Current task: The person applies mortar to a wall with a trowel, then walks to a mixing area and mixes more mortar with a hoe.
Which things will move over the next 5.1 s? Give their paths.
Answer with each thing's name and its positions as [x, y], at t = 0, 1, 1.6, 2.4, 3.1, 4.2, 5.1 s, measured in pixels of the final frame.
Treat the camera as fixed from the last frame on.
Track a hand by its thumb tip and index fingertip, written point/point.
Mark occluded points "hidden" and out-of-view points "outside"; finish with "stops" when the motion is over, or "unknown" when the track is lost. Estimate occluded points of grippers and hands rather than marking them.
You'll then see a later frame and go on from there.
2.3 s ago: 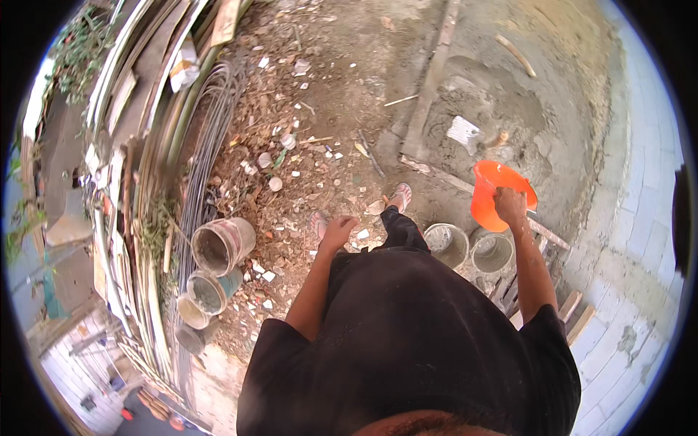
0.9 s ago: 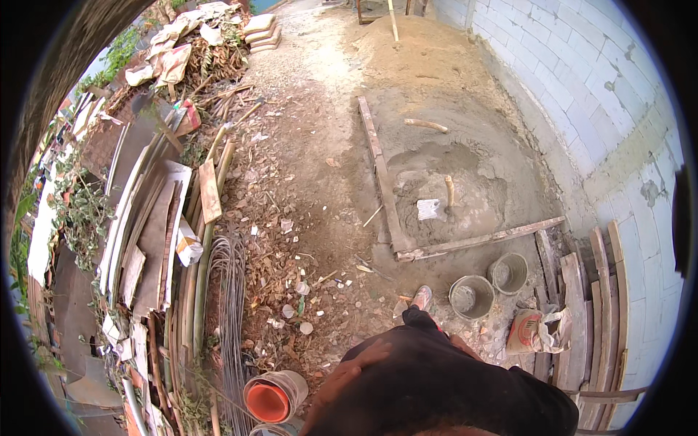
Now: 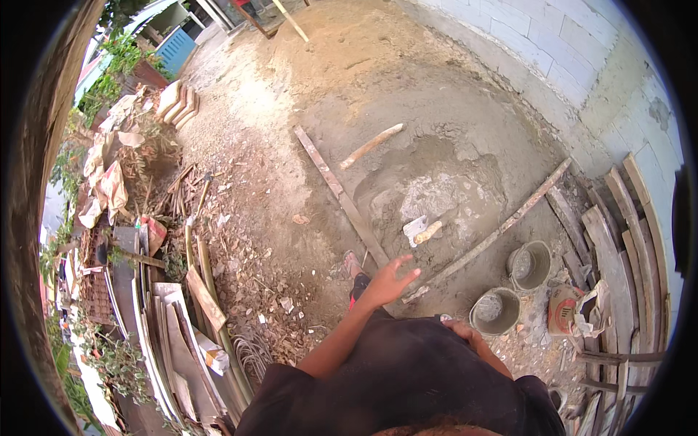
hoe with pale wooden handle and shiny blade: [428, 231] [444, 226] [475, 171] [463, 165] [449, 169] [428, 168] [464, 160]
left hand: [417, 272]/[410, 257] [428, 291]/[419, 284] [471, 234]/[466, 236] [471, 241]/[467, 244] [464, 248]/[461, 252] [433, 228]/[431, 232] [464, 217]/[459, 221]
right hand: [443, 323]/[442, 325] [433, 232]/[430, 240] [472, 178]/[474, 183] [461, 178]/[462, 180] [447, 183]/[449, 186] [426, 171]/[429, 177] [464, 159]/[465, 165]

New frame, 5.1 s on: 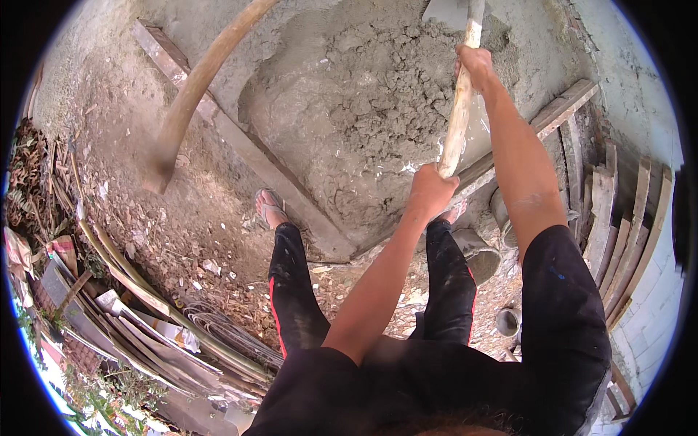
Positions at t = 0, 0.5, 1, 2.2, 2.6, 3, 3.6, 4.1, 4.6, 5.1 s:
hoe with pale wooden handle and shiny blade: [469, 63] [422, 174] [443, 213] [431, 168] [468, 134] [394, 210] [355, 171] [372, 239] [393, 233] [567, 144]
left hand: [452, 181]/[439, 179] [383, 302]/[373, 299] [360, 356]/[349, 353] [395, 301]/[383, 297] [409, 287]/[400, 279] [379, 346]/[370, 344] [395, 292]/[388, 301] [301, 357]/[292, 345] [330, 351]/[320, 346] [476, 237]/[466, 221]
right hand: [457, 48]/[457, 59] [405, 175]/[407, 184] [413, 238]/[414, 243] [416, 170]/[414, 179] [451, 127]/[448, 139] [378, 225]/[380, 231] [348, 167]/[352, 169] [354, 241]/[355, 245] [375, 238]/[376, 242] [556, 135]/[555, 138]

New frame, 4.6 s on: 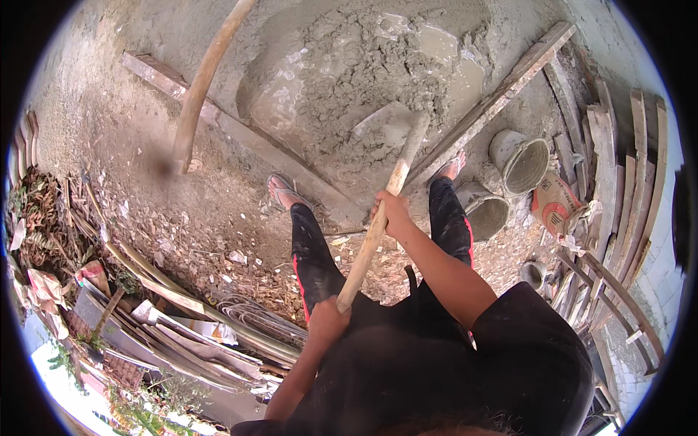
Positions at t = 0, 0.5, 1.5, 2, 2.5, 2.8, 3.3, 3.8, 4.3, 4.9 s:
hoe with pale wooden handle and shiny blade: [393, 187] [542, 81] [488, 93] [403, 163] [413, 183] [438, 118] [444, 73] [390, 163] [370, 192] [377, 134]
left hand: [350, 306]/[341, 303] [470, 181]/[459, 168] [455, 171]/[441, 165] [330, 260]/[323, 254] [346, 318]/[337, 313] [409, 246]/[398, 239] [428, 172]/[413, 167] [389, 263]/[378, 264] [280, 291]/[274, 283] [354, 262]/[346, 262]
right hand: [377, 194]/[379, 198] [530, 75]/[531, 79] [479, 86]/[480, 89] [395, 153]/[397, 156] [391, 195]/[393, 195] [421, 121]/[422, 124] [435, 63]/[436, 67] [382, 152]/[382, 156] [339, 203]/[343, 202] [364, 136]/[365, 140]

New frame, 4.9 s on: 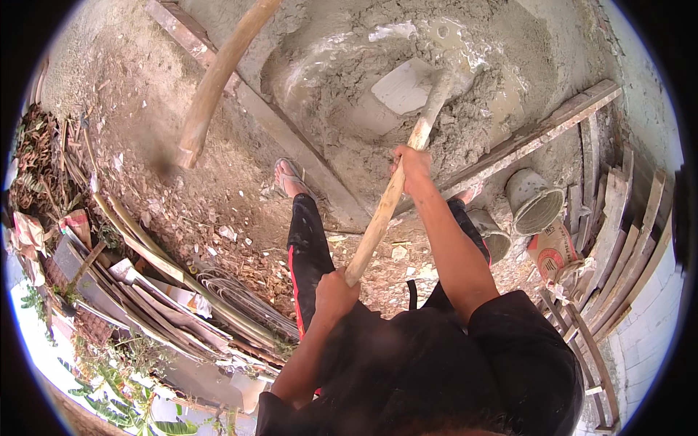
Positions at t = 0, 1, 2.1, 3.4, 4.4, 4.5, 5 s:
hoe with pale wooden handle and shiny blade: [412, 150] [468, 190] [411, 191] [483, 82] [414, 102] [409, 121] [418, 178]
left hand: [357, 279]/[348, 275] [432, 285]/[423, 277] [349, 306]/[341, 303] [381, 199]/[370, 192] [407, 235]/[398, 233] [395, 248]/[387, 245] [361, 320]/[354, 313]
right hand: [396, 147]/[396, 151] [459, 169]/[459, 171] [397, 181]/[397, 185] [473, 65]/[474, 69] [407, 84]/[409, 89] [400, 102]/[401, 108] [403, 179]/[406, 182]

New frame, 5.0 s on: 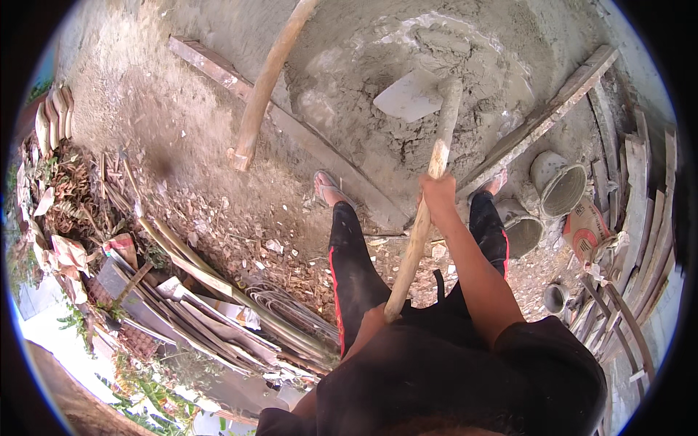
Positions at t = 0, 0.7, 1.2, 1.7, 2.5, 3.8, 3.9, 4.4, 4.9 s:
hoe with pale wooden handle and shiny blade: [436, 169] [434, 104] [431, 198] [433, 251] [542, 132] [489, 208] [477, 193] [480, 164] [480, 164]
left hand: [399, 304]/[393, 300] [457, 222]/[450, 229] [377, 322]/[371, 318] [336, 339]/[331, 331] [491, 234]/[482, 222] [356, 307]/[346, 294] [389, 298]/[373, 283] [398, 203]/[394, 200] [231, 214]/[241, 222]
right hand: [424, 172]/[427, 175] [423, 95]/[425, 96] [419, 192]/[425, 195] [406, 256]/[408, 257] [529, 117]/[529, 123] [458, 230]/[461, 219] [449, 227]/[453, 217] [486, 311]/[484, 308] [408, 313]/[408, 307]

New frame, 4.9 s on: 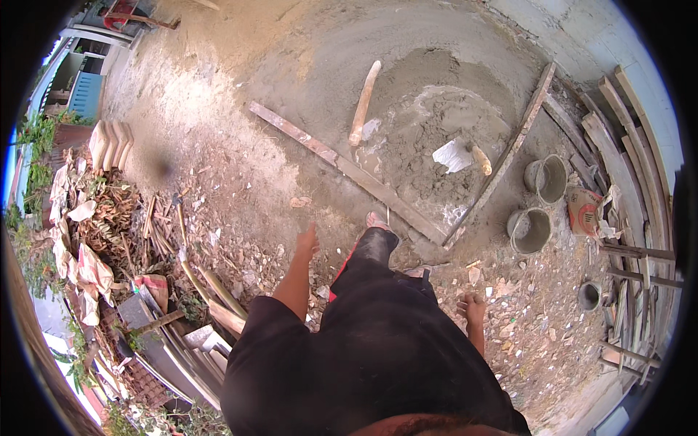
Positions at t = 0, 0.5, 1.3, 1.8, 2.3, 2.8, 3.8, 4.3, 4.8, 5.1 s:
hoe with darker brown wooden handle: [365, 98] [367, 105] [402, 118] [350, 41] [275, 98] [250, 101] [254, 84] [254, 84] hidden hidden
left hand: [309, 220]/[313, 233] [378, 150]/[373, 156] [358, 217]/[353, 210] [314, 140]/[309, 131] [277, 150]/[272, 151] [217, 120]/[217, 119] [292, 222]/[291, 205] [351, 255]/[347, 249] [399, 256]/[397, 248] [453, 324]/[448, 309]
right hand: [465, 296]/[463, 294] [427, 238]/[424, 244] [368, 135]/[373, 135] [291, 34]/[300, 35] [252, 84]/[258, 82] [293, 144]/[302, 139] [337, 311]/[341, 310] [319, 373]/[318, 370] [377, 382]/[376, 378] [387, 404]/[385, 400]

